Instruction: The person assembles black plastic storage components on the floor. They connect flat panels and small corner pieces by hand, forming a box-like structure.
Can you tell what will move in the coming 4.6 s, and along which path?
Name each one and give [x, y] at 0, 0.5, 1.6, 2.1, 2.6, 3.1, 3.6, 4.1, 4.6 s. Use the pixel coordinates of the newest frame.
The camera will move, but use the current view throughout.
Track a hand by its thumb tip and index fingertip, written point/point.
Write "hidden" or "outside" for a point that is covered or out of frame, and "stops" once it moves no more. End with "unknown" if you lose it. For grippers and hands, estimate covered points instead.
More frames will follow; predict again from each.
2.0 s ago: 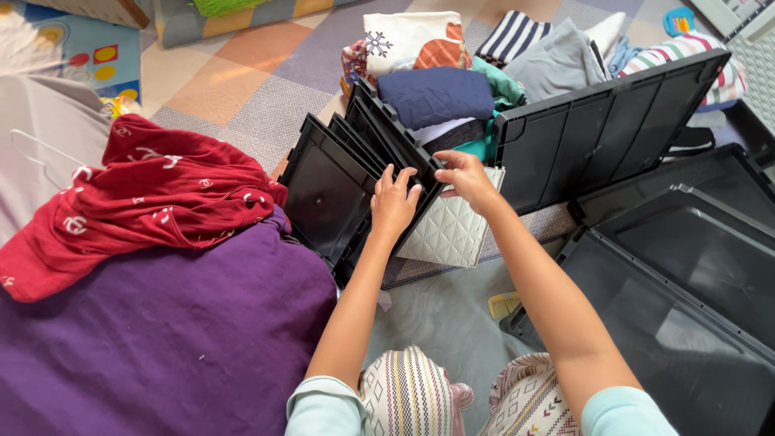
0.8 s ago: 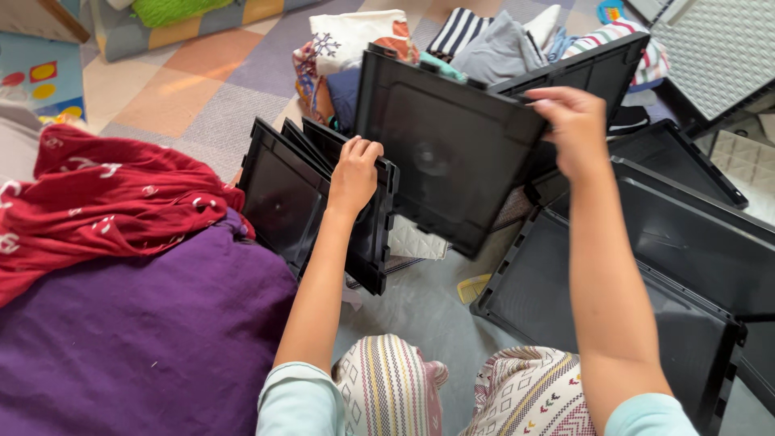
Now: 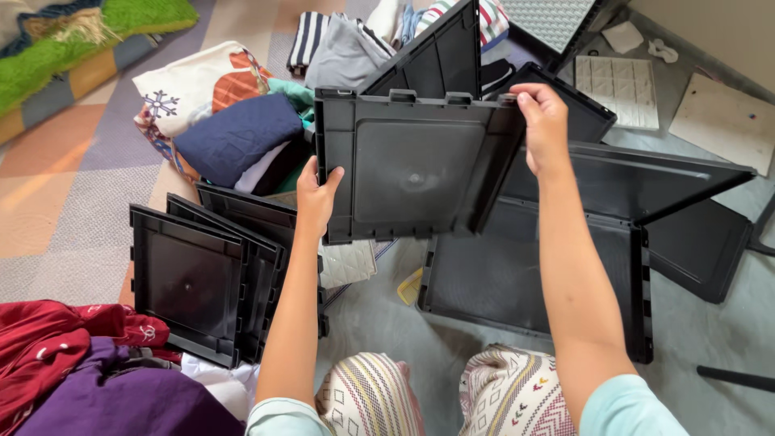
square black plastic side panel: [414, 167] [489, 165] [564, 217] [548, 205] [510, 195] [490, 190] [473, 190] [456, 188] [424, 164]
left hand: [343, 166]/[340, 158] [429, 181]/[420, 169] [495, 204]/[479, 181] [473, 193]/[477, 182] [445, 206]/[432, 192] [434, 209]/[434, 202] [452, 189]/[455, 181] [477, 171]/[452, 147] [416, 175]/[405, 133]
right hand: [523, 94]/[518, 87] [572, 117]/[580, 112] [640, 244]/[638, 221] [633, 226]/[626, 215] [567, 173]/[565, 170] [522, 165]/[528, 166] [493, 160]/[501, 164] [470, 155]/[462, 158] [465, 187]/[461, 175]

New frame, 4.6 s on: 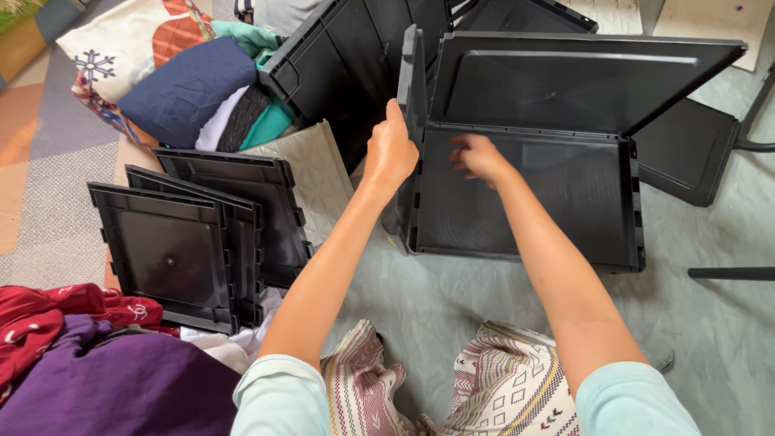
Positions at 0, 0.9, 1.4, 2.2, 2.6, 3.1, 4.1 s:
square black plastic side panel: [409, 133] [405, 130] [418, 120] [406, 111] [405, 129] [408, 99] [399, 111]
left hand: [401, 145]/[387, 100] [400, 143]/[384, 97] [412, 147]/[400, 99] [394, 137]/[385, 86] [403, 147]/[390, 101] [397, 128]/[385, 77] [395, 114]/[380, 66]
right hand: [455, 154]/[451, 141] [440, 152]/[434, 126] [492, 91]/[495, 40] [479, 75]/[480, 24] [466, 91]/[480, 26] [478, 95]/[487, 34] [401, 170]/[401, 148]

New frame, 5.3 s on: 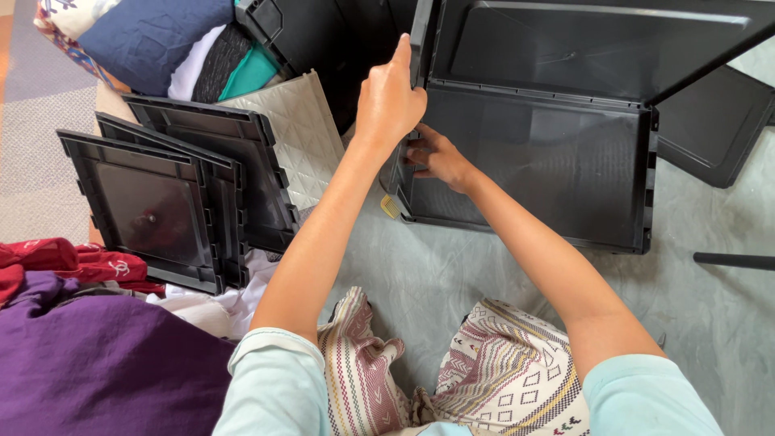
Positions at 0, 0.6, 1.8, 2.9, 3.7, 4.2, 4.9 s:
square black plastic side panel: [414, 85] [410, 98] [418, 101] [399, 110] [424, 113] [425, 100] [449, 130]
long black plastic panel joined to base: [587, 46] [587, 46] [587, 46] [587, 46] [630, 69] [622, 56] [639, 66]
left hand: [412, 91]/[400, 31] [422, 127]/[420, 74] [408, 125]/[408, 64] [377, 137]/[377, 51] [407, 152]/[406, 70] [410, 149]/[408, 62] [473, 94]/[432, 39]
right hand: [409, 152]/[412, 122] [420, 85]/[420, 61] [474, 62]/[490, 19] [488, 69]/[502, 15] [482, 38]/[483, 9] [479, 16]/[476, 12] [484, 30]/[479, 24]

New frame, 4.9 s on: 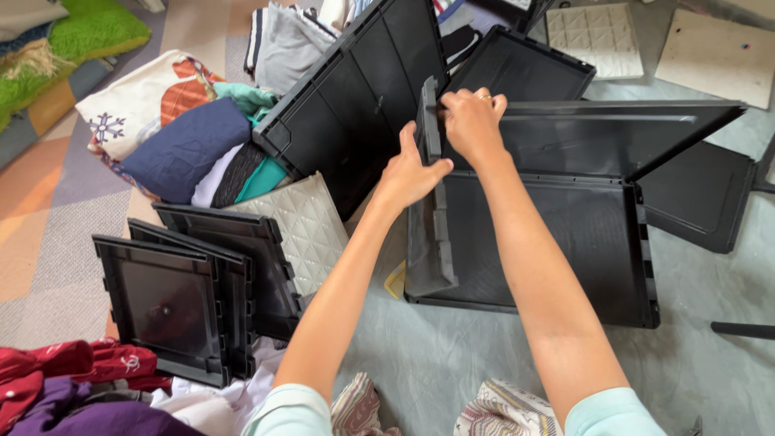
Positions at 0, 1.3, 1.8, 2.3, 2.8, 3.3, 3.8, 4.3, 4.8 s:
square black plastic side panel: [429, 200] [384, 206] [413, 212] [397, 194] [410, 196] [430, 196] [476, 169] [497, 185] [450, 202]
long black plastic panel joined to base: [575, 139] [566, 125] [560, 120] [555, 124] [617, 204] stops
left hand: [444, 169]/[404, 126] [377, 152]/[383, 76] [394, 151]/[392, 87] [404, 151]/[387, 91] [417, 149]/[407, 140] [419, 185]/[440, 146] [387, 156]/[348, 126] [402, 151]/[401, 135] [443, 163]/[425, 134]
right hand: [448, 113]/[443, 108] [442, 99]/[447, 101] [437, 100]/[444, 102] [439, 102]/[445, 104] [457, 88]/[453, 88] [441, 143]/[452, 107] [564, 132]/[551, 87] [593, 129]/[584, 86] [510, 89]/[497, 93]

